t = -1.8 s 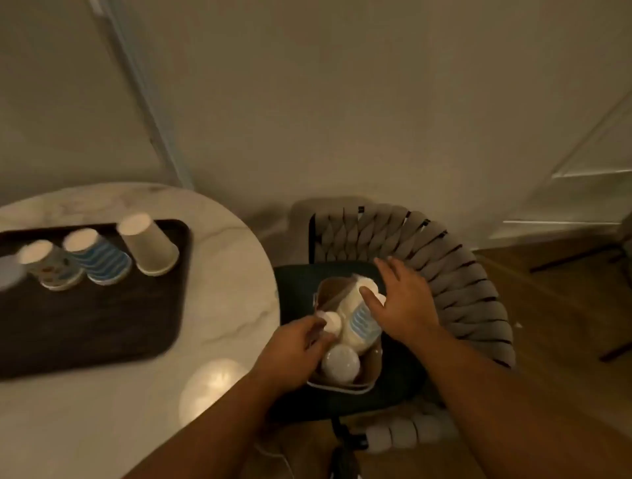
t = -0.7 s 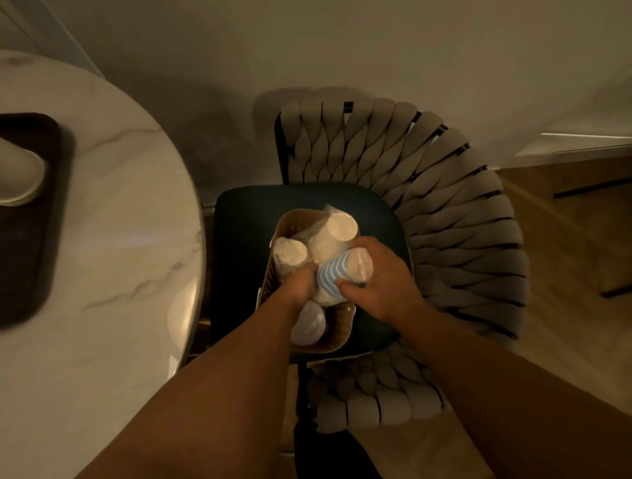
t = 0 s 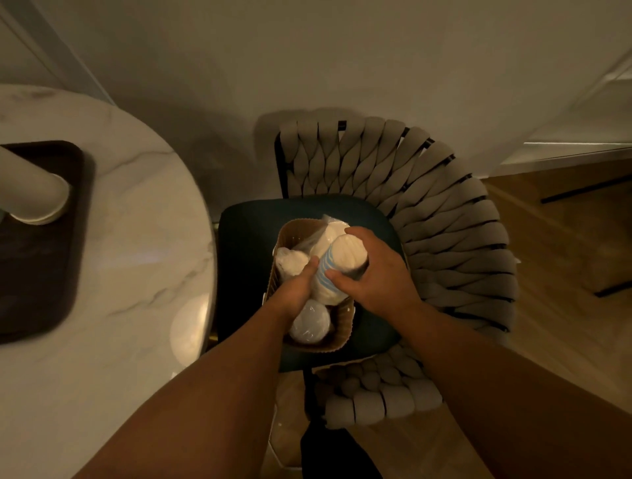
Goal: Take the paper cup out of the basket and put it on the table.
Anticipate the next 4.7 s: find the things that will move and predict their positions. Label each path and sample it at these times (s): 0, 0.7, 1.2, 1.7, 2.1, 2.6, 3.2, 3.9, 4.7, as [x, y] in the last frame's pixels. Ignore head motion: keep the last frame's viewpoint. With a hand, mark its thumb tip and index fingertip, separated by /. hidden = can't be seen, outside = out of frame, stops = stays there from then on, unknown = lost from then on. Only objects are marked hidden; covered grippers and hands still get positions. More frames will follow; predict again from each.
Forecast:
wrapped stack of blue striped cups: [338, 269] [224, 202] outside outside outside outside stops
left hand: [323, 255]/[316, 271] [191, 188]/[236, 217] outside outside outside outside [278, 297]/[281, 306] [325, 301]/[327, 312] [319, 308]/[323, 312]
right hand: [328, 272]/[346, 230] [159, 218]/[211, 154] outside outside outside outside [315, 297]/[319, 298] [324, 327]/[318, 297] [324, 326]/[318, 298]

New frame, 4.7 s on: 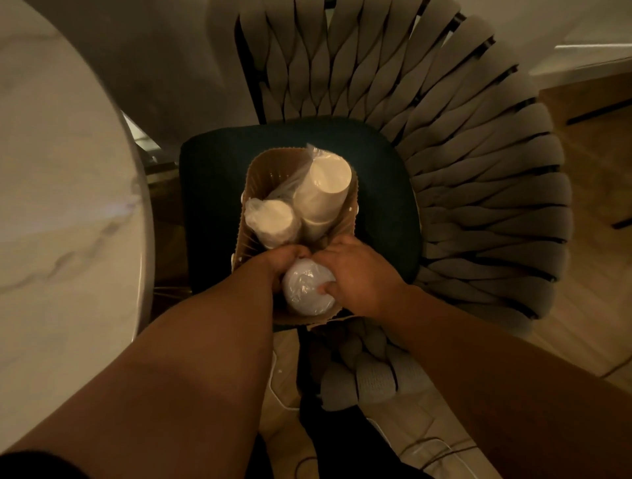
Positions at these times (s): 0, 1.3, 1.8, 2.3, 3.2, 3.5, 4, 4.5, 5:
wrapped stack of plastic lids: [309, 287] [288, 265] outside outside outside outside outside stops
left hand: [309, 261]/[314, 266] [280, 205]/[299, 224] unknown
right hand: [314, 285]/[305, 250] [292, 224]/[266, 171] unknown

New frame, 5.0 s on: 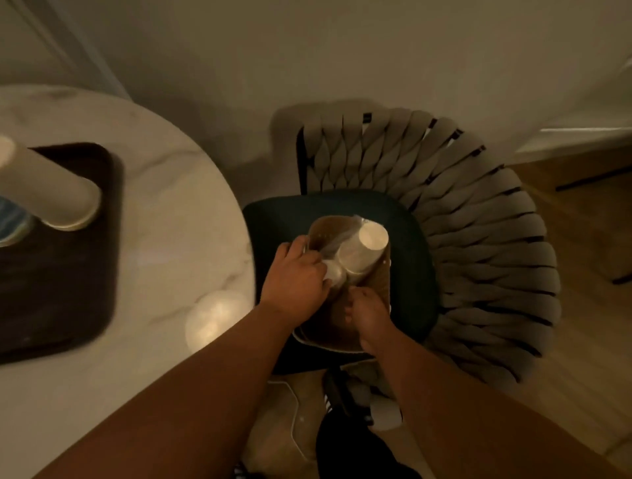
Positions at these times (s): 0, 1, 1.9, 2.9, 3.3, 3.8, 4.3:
wrapped stack of colorful patterned cups: [332, 275] [341, 289] outside outside hidden hidden hidden
left hand: [328, 284]/[319, 276] [346, 299]/[346, 263] [58, 361]/outside outside outside [231, 328]/[224, 311] [342, 251]/[346, 256]
right hand: [349, 289]/[343, 288] [321, 275]/[320, 284] [33, 279]/[27, 311] outside outside [266, 266]/[264, 267] [362, 253]/[356, 219]

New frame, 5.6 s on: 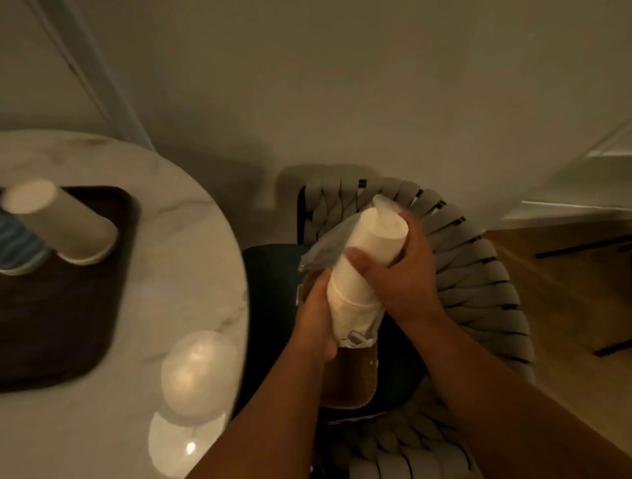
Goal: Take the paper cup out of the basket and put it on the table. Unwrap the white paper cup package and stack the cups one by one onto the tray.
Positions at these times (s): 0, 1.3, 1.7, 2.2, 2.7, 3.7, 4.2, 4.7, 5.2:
stack of white paper cups: [363, 272] outside outside outside outside outside outside outside outside
clear plastic cup wrapper: [348, 265] outside outside hidden hidden [150, 291] [140, 332] outside outside
left hand: [336, 263]/[349, 278] outside outside unknown
right hand: [342, 251]/[376, 200] outside unknown

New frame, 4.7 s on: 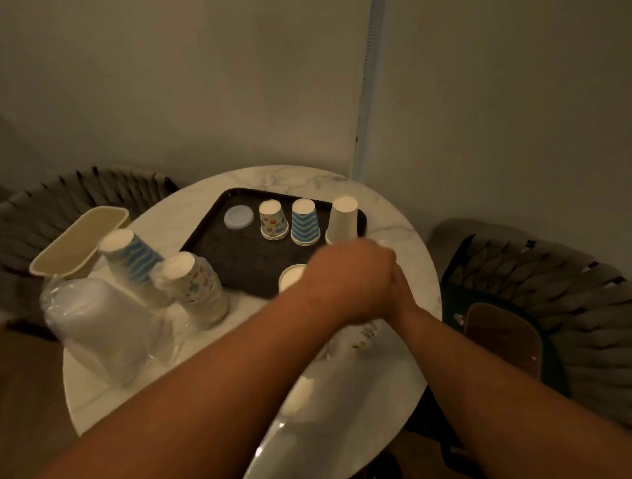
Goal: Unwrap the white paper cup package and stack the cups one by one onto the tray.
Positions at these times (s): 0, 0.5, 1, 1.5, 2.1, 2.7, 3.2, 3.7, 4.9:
stack of white paper cups: [294, 279] [313, 308] [288, 280] [290, 262] [357, 222] [407, 241] [399, 241] [374, 224] [392, 231]
white paper cup: hidden hidden hidden hidden [350, 183] [351, 167] [348, 213] hidden hidden
white paper cup: hidden hidden hidden hidden hidden hidden hidden [364, 185] [348, 202]
left hand: [389, 266]/[384, 260] [315, 339]/[310, 271] [285, 288]/[280, 264] [284, 255]/[285, 224] [365, 182]/[339, 164] [363, 166]/[342, 138] [360, 190]/[352, 181] [382, 174]/[351, 171] [377, 161]/[352, 142]
right hand: [356, 273]/[356, 264] [289, 346]/[327, 297] [257, 320]/[298, 285] [260, 297]/[292, 261] [343, 243]/[371, 211] [388, 242]/[420, 227] [379, 242]/[405, 229] [356, 227]/[383, 211] [374, 222]/[392, 218]

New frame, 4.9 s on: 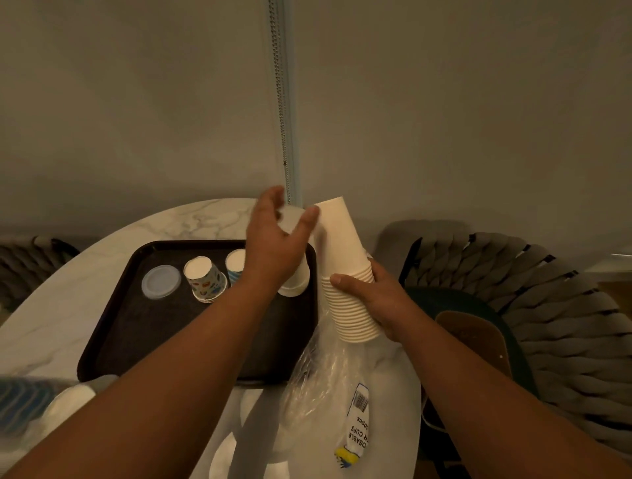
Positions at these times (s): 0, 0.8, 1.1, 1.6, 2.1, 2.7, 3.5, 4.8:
stack of white paper cups: [346, 271] [329, 255] [358, 268] [355, 269] [327, 273] [339, 258] [344, 270] [352, 271]
white paper cup: hidden [309, 224] [281, 187] [293, 258] [291, 258] [289, 259] hidden hidden
white paper cup: hidden hidden hidden hidden [308, 233] [275, 184] [292, 265] [292, 265]
white paper cup: hidden hidden hidden hidden hidden hidden [334, 238] [289, 233]
left hand: [315, 208]/[280, 185] [308, 205]/[277, 198] [292, 185]/[260, 157] [302, 251]/[286, 235] [322, 215]/[291, 202] [278, 163]/[241, 155] [293, 216]/[275, 204] [301, 232]/[283, 210]
right hand: [328, 280]/[344, 260] [313, 277]/[339, 242] [342, 277]/[369, 256] [341, 278]/[365, 256] [306, 288]/[321, 261] [323, 280]/[349, 251] [335, 280]/[344, 266] [338, 282]/[364, 258]

